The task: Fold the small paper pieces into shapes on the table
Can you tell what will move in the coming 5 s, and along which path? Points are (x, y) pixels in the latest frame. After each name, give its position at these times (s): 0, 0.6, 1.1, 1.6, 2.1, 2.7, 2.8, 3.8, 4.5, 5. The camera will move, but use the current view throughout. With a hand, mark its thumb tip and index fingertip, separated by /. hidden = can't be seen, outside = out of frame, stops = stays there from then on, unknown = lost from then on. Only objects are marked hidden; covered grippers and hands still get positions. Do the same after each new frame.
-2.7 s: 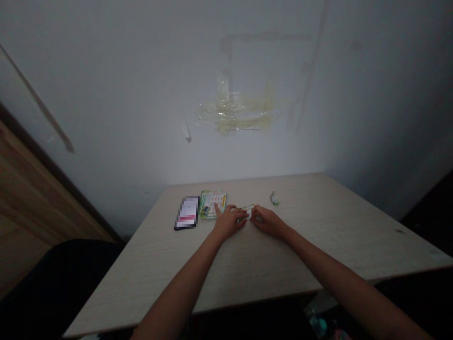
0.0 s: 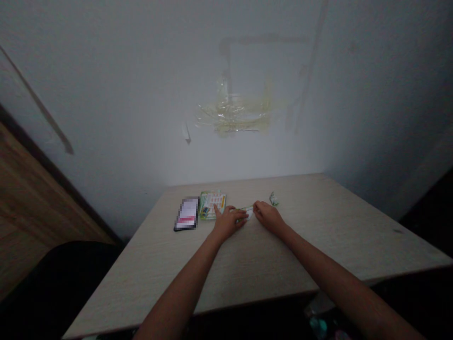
right hand: (256, 211)/(255, 211) (254, 219)/(252, 218) (254, 221)/(252, 220) (255, 218)/(254, 216) (257, 209)/(257, 207) (259, 207)/(259, 204) (261, 206)/(259, 202) (253, 219)/(247, 217) (249, 221)/(249, 219) (249, 220)/(250, 220)

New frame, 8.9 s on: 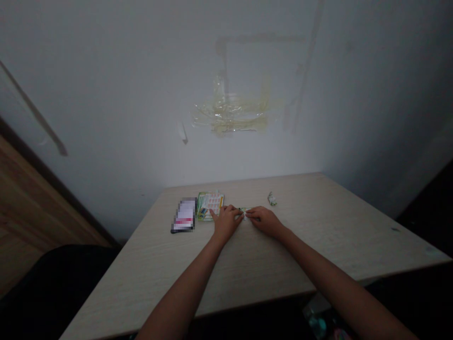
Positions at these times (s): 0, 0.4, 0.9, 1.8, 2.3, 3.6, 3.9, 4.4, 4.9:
left hand: (243, 216)/(243, 214) (243, 216)/(243, 213) (242, 215)/(242, 211) (239, 218)/(241, 215) (236, 215)/(238, 214) (240, 221)/(243, 218) (240, 220)/(242, 220) (242, 225)/(244, 223) (242, 226)/(245, 223)

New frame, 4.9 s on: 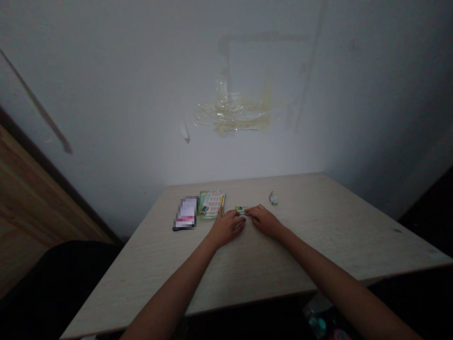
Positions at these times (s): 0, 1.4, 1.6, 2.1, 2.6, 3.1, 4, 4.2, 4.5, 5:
left hand: (243, 225)/(246, 221) (239, 224)/(244, 218) (240, 226)/(245, 219) (238, 228)/(248, 221) (236, 222)/(244, 216) (233, 218)/(237, 212) (237, 217)/(240, 214) (238, 219)/(241, 215) (238, 220)/(241, 215) (241, 224)/(246, 219)

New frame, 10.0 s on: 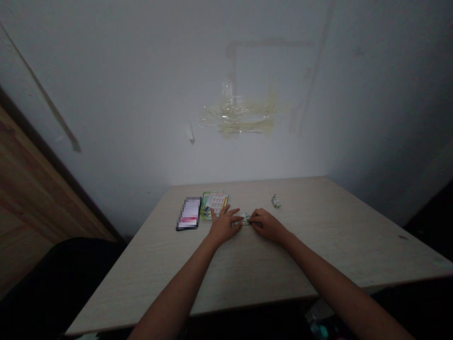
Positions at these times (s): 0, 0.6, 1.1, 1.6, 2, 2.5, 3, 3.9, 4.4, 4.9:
right hand: (254, 225)/(247, 224) (254, 223)/(248, 223) (252, 221)/(250, 222) (250, 223)/(246, 223) (250, 222)/(249, 223) (250, 218)/(250, 219) (250, 220)/(249, 216) (253, 217)/(251, 216) (257, 215)/(252, 213) (254, 220)/(252, 218)

